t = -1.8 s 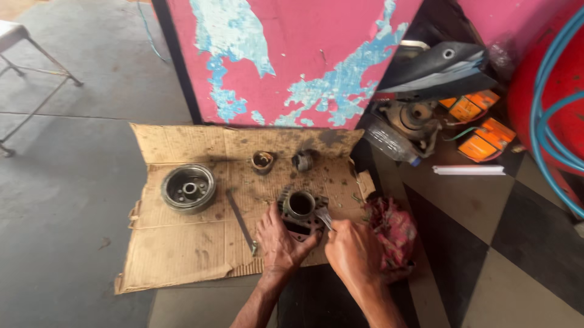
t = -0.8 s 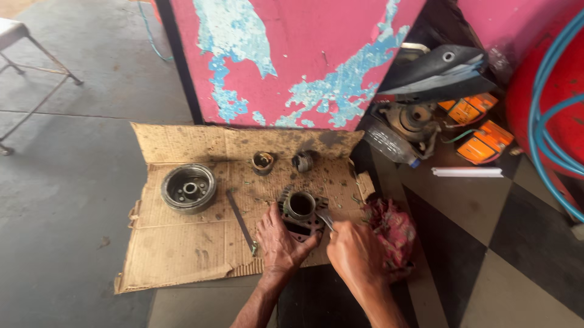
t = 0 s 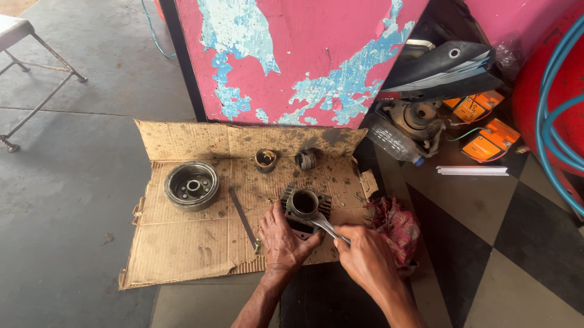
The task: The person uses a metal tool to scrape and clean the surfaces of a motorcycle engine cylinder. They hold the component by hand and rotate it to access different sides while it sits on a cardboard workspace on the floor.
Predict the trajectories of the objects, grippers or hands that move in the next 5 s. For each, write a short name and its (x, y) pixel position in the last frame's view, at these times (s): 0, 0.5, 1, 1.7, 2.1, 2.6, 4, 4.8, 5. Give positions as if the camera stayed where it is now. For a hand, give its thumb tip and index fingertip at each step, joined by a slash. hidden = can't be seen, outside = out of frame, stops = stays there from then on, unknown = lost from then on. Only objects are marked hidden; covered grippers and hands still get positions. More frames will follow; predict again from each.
flat metal scraper tool: (334, 232) (336, 229) (332, 232) (345, 231) (347, 230) (349, 226) (343, 218) stops
left hand: (321, 234)/(275, 201) (322, 234)/(276, 201) (323, 234)/(276, 201) (313, 234)/(285, 191) (316, 238)/(280, 185) (327, 205)/(314, 184) (306, 213)/(274, 174) (322, 235)/(269, 202) (311, 242)/(270, 201)
right hand: (339, 242)/(341, 233) (339, 238)/(337, 227) (337, 243)/(337, 230) (350, 247)/(352, 235) (349, 244)/(350, 231) (352, 241)/(352, 229) (345, 229)/(345, 219) stops

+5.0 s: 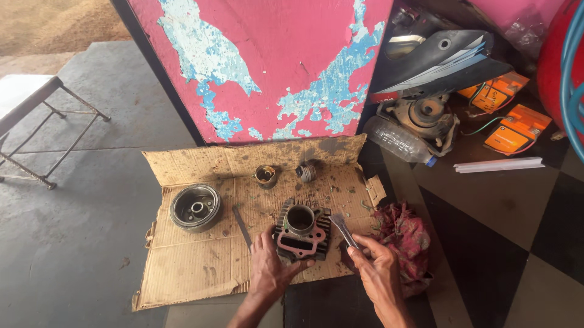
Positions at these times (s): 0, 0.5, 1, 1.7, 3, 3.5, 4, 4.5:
flat metal scraper tool: (348, 237) (343, 257) (334, 260) (321, 256) (325, 277) (339, 257) (333, 225) (329, 249)
left hand: (314, 264)/(272, 223) (297, 257)/(278, 228) (298, 257)/(282, 233) (296, 258)/(279, 232) (306, 269)/(280, 247) (303, 278)/(275, 216) (308, 269)/(270, 218) (310, 270)/(268, 222)
right hand: (349, 250)/(351, 237) (348, 274)/(348, 257) (341, 274)/(345, 265) (326, 268)/(330, 257) (327, 294)/(330, 277) (336, 277)/(346, 260) (331, 245)/(339, 229) (336, 268)/(339, 250)

